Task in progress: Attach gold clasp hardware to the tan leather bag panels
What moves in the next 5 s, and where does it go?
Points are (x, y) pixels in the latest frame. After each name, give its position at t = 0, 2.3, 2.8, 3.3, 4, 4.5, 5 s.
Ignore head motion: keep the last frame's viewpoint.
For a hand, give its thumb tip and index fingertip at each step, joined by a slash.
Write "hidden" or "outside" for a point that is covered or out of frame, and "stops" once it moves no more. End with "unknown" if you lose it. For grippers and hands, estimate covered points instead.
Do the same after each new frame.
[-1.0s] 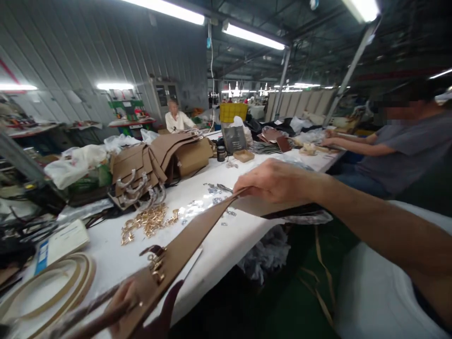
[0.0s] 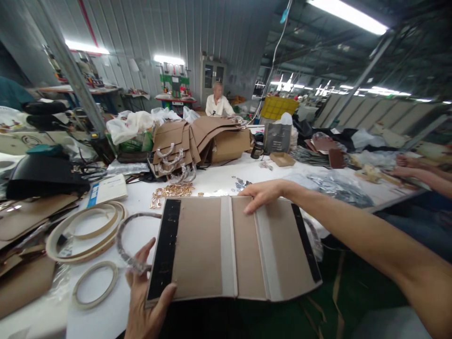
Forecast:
tan leather bag panel with handles: (244, 249) (226, 250) (223, 259) (221, 257) (219, 257) (224, 258) (229, 252)
small silver backing plate: hidden hidden (231, 194) (185, 222) (185, 223) (181, 225) (181, 225)
left hand: (171, 281)/(167, 261) (186, 217)/(184, 222) (186, 222)/(181, 222) (187, 226)/(179, 223) (187, 225)/(179, 222) (189, 224)/(182, 220) (190, 225)/(180, 218)
right hand: (249, 217)/(240, 213) (236, 194)/(233, 192) (228, 195)/(228, 195) (183, 220)/(183, 221) (184, 224)/(184, 223) (193, 213)/(193, 211) (232, 192)/(230, 189)

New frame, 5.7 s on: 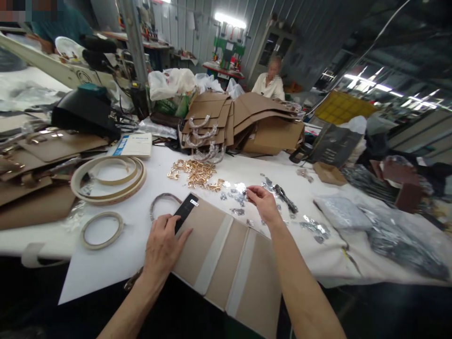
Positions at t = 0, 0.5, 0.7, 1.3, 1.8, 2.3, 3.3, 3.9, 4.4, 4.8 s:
tan leather bag panel with handles: (227, 264) (216, 268) (214, 267) (214, 268) (214, 267) (214, 266) (212, 267) hidden hidden hidden
small silver backing plate: (245, 192) (185, 215) (179, 217) (177, 222) (177, 221) (176, 222) (178, 220) hidden hidden hidden
left hand: (188, 226)/(181, 217) (178, 227)/(173, 217) (179, 225)/(173, 217) (182, 226)/(175, 216) (182, 225)/(175, 216) (183, 225)/(174, 215) (179, 223)/(174, 220) unknown
right hand: (246, 190)/(246, 189) (185, 215)/(185, 214) (180, 215)/(180, 215) (177, 218)/(176, 218) (178, 217)/(177, 217) (178, 218)/(176, 218) (180, 217)/(175, 218) (189, 216)/(189, 209) (262, 200)/(260, 196) (251, 197)/(249, 196)

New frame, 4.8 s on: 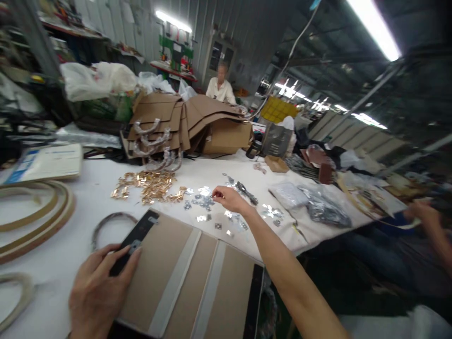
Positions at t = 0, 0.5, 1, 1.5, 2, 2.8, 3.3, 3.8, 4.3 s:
tan leather bag panel with handles: hidden (187, 287) (184, 292) (178, 301) (170, 304) (172, 306) (176, 300) (181, 298) (183, 300)
small silver backing plate: (213, 197) (123, 249) (128, 254) (117, 268) (99, 289) (98, 290) (104, 283) (108, 279) (109, 280)
right hand: (214, 201)/(213, 200) (121, 255)/(127, 249) (122, 258)/(129, 251) (112, 273)/(115, 270) (106, 284)/(103, 286) (104, 286)/(107, 285) (109, 282)/(109, 285) (110, 278)/(112, 279) (113, 277)/(114, 279)

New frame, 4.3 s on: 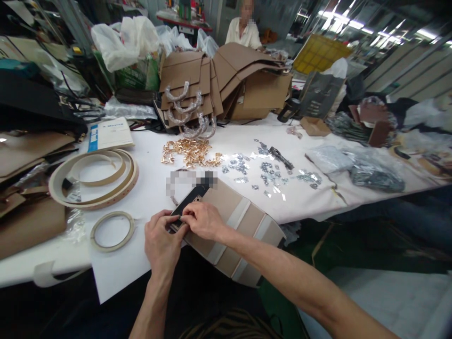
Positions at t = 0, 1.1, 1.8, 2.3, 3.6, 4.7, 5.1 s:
tan leather bag panel with handles: (237, 235) (239, 234) (240, 233) (240, 234) (241, 233) (240, 233) (245, 230)
left hand: (184, 220)/(176, 218) (182, 219)/(174, 210) (180, 214)/(178, 214) (181, 212)/(181, 214) (186, 223)/(182, 217) (181, 215)/(179, 211) (188, 203)/(189, 197)

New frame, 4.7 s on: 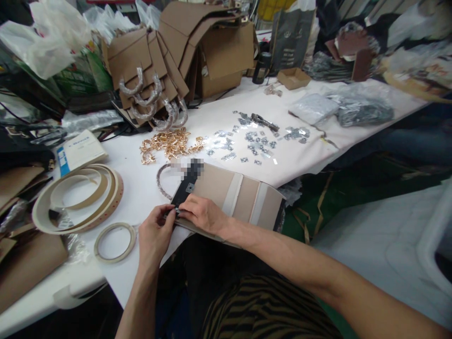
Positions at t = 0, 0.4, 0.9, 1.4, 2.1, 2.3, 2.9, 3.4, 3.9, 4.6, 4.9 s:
tan leather bag panel with handles: (238, 208) (241, 204) (241, 203) (237, 205) (230, 210) (229, 209) (230, 208) (229, 205) (228, 204) (230, 211) (226, 220)
flat dark metal tool: (265, 122) (265, 122) (265, 122) (263, 115) (212, 149) (212, 152) (192, 147) (183, 148) (183, 150) (204, 143) (197, 166)
left hand: (176, 209)/(174, 206) (177, 195)/(177, 190) (204, 179)/(203, 171) unknown
right hand: (178, 215)/(180, 213) (178, 218)/(180, 213) (206, 208)/(197, 200) (260, 117)/(263, 117) (213, 129)/(219, 148) (213, 137)/(221, 152) (184, 143)/(201, 152) (171, 146)/(189, 149) (172, 150)/(190, 152) (197, 138)/(211, 148) (190, 155)/(206, 165)

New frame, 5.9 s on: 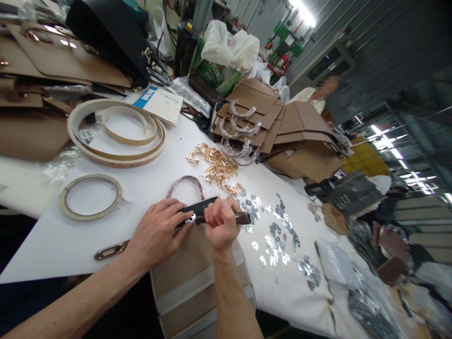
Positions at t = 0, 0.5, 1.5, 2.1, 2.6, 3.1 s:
tan leather bag panel with handles: (196, 301) (193, 304) (194, 305) (195, 310) (192, 310) (189, 312)
flat dark metal tool: (222, 218) (216, 221) (205, 213) (231, 240) (198, 227) hidden
left hand: (190, 222)/(193, 215) (188, 224)/(191, 217) (186, 225)/(190, 219) (189, 232)/(190, 218) stops
right hand: (223, 200)/(224, 220) (214, 201)/(217, 222) (194, 194)/(202, 213) (219, 219)/(223, 240) (189, 212)/(195, 231) unknown

